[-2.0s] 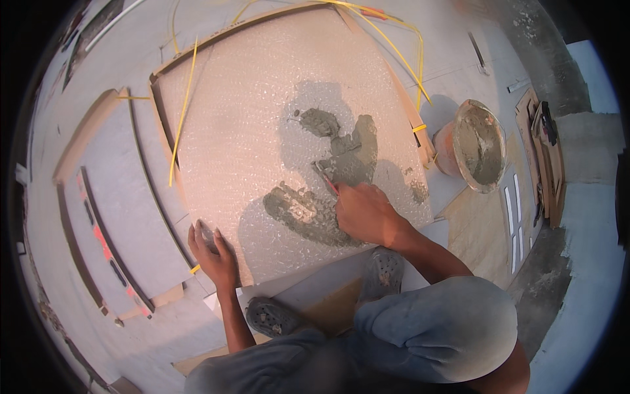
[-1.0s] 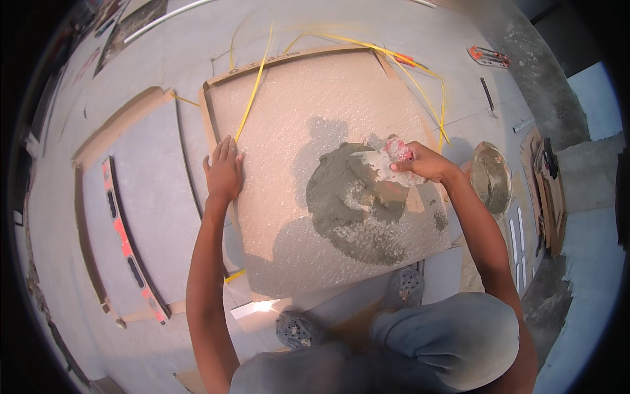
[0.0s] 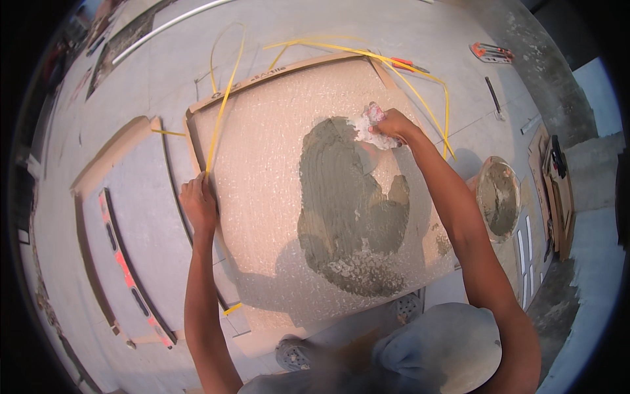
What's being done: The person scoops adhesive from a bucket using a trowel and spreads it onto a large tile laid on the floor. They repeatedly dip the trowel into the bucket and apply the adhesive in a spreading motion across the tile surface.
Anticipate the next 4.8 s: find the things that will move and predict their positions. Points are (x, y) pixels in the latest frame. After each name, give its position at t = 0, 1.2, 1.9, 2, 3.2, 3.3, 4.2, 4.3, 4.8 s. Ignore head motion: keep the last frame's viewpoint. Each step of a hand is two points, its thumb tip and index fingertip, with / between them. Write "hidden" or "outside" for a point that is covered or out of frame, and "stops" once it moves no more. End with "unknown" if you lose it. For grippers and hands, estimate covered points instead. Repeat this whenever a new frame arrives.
trowel with red handle: (370, 128) (313, 141) (347, 126) (357, 123) (380, 183) (405, 142) (356, 115) (348, 112) (377, 105)
left hand: (203, 182)/(203, 175) (202, 209)/(200, 194) (200, 212)/(198, 196) (200, 210)/(198, 195) (196, 207)/(192, 195) stops
right hand: (370, 131)/(379, 127) (315, 140)/(318, 135) (348, 123)/(364, 111) (356, 121)/(373, 111) (394, 192)/(389, 185) (411, 146)/(410, 142) (353, 111)/(350, 114) (342, 119)/(336, 113) (388, 119)/(373, 109)

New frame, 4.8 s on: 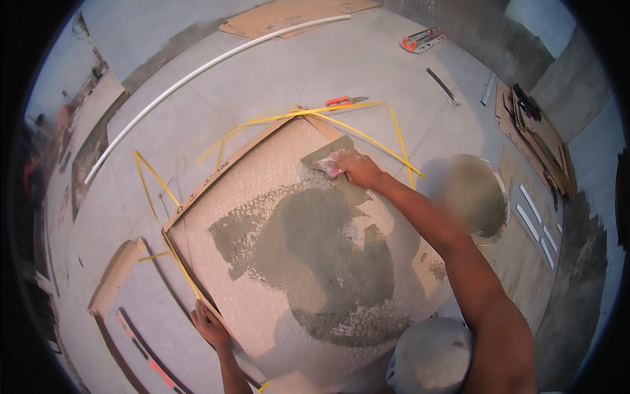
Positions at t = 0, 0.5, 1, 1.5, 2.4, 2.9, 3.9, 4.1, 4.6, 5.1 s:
trowel with red handle: (330, 159) (345, 145) (361, 142) (354, 144) (345, 144) (266, 252) (298, 357) (295, 356) (315, 349) (372, 321)
left hand: (205, 308)/(199, 300) (206, 307)/(199, 298) (207, 307)/(200, 297) (206, 307)/(198, 297) (205, 308)/(198, 298) (207, 309)/(200, 298) (210, 314)/(205, 302) (222, 347)/(209, 336) (274, 386)/(264, 378) (269, 373)/(252, 366)
right hand: (345, 168)/(328, 164) (355, 158)/(350, 149) (361, 132)/(359, 130) (353, 138)/(355, 136) (345, 148)/(345, 141) (270, 267)/(261, 248) (323, 367)/(306, 359) (307, 354)/(305, 347) (321, 351)/(331, 333) (381, 321)/(394, 304)

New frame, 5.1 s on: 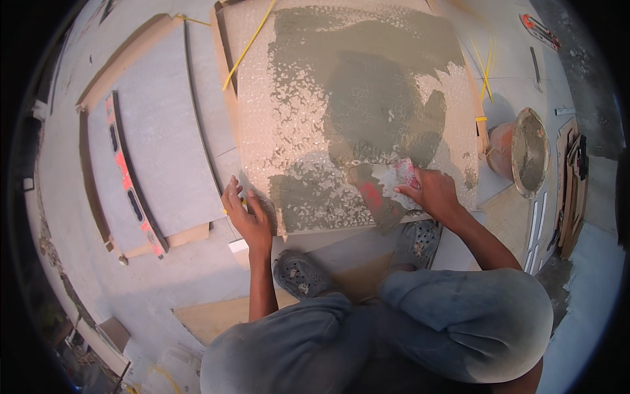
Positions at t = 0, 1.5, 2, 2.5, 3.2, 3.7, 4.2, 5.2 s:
trowel with red handle: (388, 187) (410, 212) (462, 110) (466, 125) (469, 99) (472, 119) (479, 149) (557, 143)
left hand: (248, 192)/(234, 176) (234, 193)/(224, 182) stops
right hand: (399, 190)/(417, 182) (424, 231)/(421, 212) (470, 107)/(472, 103) (473, 130)/(488, 130) (479, 100)/(494, 103) (478, 124)/(483, 120) (492, 157)/(506, 146) (556, 150)/(555, 149)

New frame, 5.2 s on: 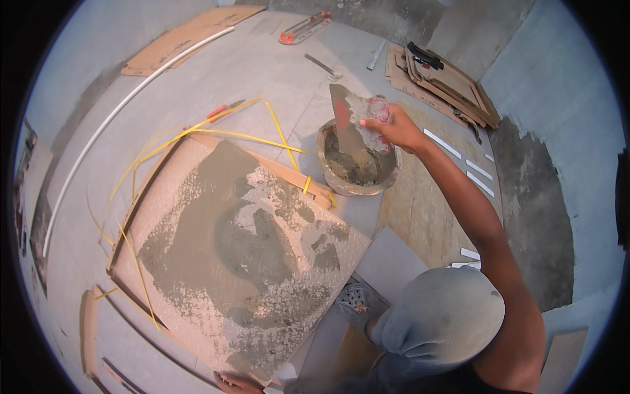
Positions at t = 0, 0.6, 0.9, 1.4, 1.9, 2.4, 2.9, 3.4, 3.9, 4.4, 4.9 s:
trowel with red handle: (360, 120) (356, 150) (354, 149) (359, 151) (362, 153) (363, 152) (375, 147) (335, 188) (267, 214) (271, 207) (280, 200)
right hand: (365, 127)/(367, 123) (352, 158)/(354, 151) (351, 156)/(350, 145) (356, 154)/(354, 145) (358, 154)/(357, 145) (358, 151)/(359, 144) (373, 147)/(372, 143) (335, 196)/(337, 181) (276, 224)/(274, 211) (278, 217)/(274, 204) (289, 211)/(291, 200)

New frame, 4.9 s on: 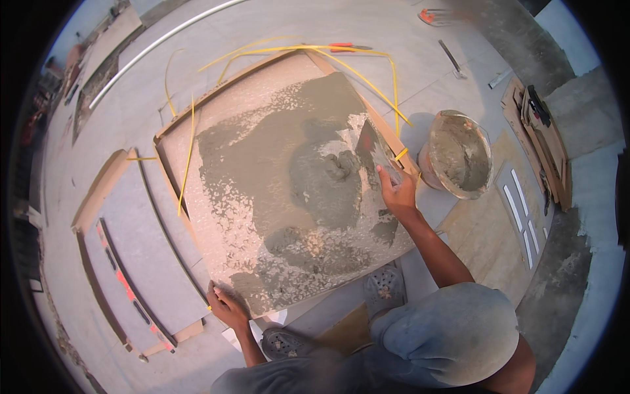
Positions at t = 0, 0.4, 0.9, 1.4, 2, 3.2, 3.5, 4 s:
trowel with red handle: (376, 155) (390, 156) (404, 242) (406, 250) (418, 274) (436, 278) (425, 236) (426, 250)
left hand: (216, 289)/(212, 282) (215, 290)/(210, 283) (214, 289)/(209, 283) (302, 316)/(312, 319) (322, 281)/(330, 272) (304, 298)/(311, 301) (303, 295)/(311, 293) (305, 300)/(312, 271)
right hand: (379, 168)/(385, 160) (393, 174)/(395, 166) (409, 257)/(401, 250) (408, 260)/(408, 254) (424, 286)/(421, 275) (435, 287)/(435, 282) (429, 246)/(429, 237) (426, 260)/(428, 251)

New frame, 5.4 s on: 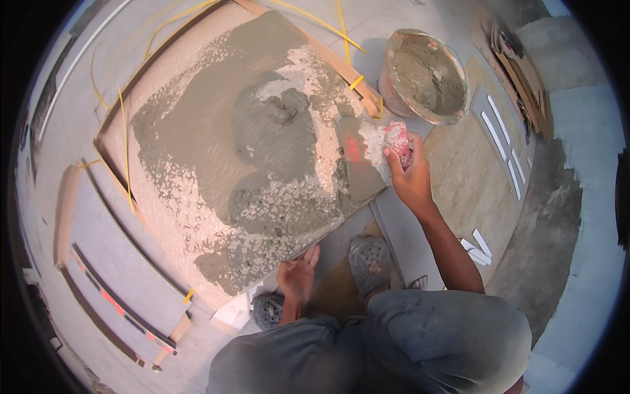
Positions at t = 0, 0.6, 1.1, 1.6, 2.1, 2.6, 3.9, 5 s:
trowel with red handle: (372, 151) (291, 106) (259, 173) (263, 131) (285, 56) (261, 71) (263, 56) (224, 162)
left hand: (291, 262)/(296, 242) (298, 263)/(315, 242) (175, 286)/(185, 273) (155, 256)/(156, 250) (158, 247)/(151, 242) (176, 237)/(160, 233) stops
right hand: (389, 151)/(397, 137) (317, 117)/(311, 97) (285, 179)/(264, 172) (287, 139)/(263, 127) (295, 72)/(287, 59) (285, 92)/(269, 77) (275, 76)/(266, 69) (237, 166)/(238, 159)

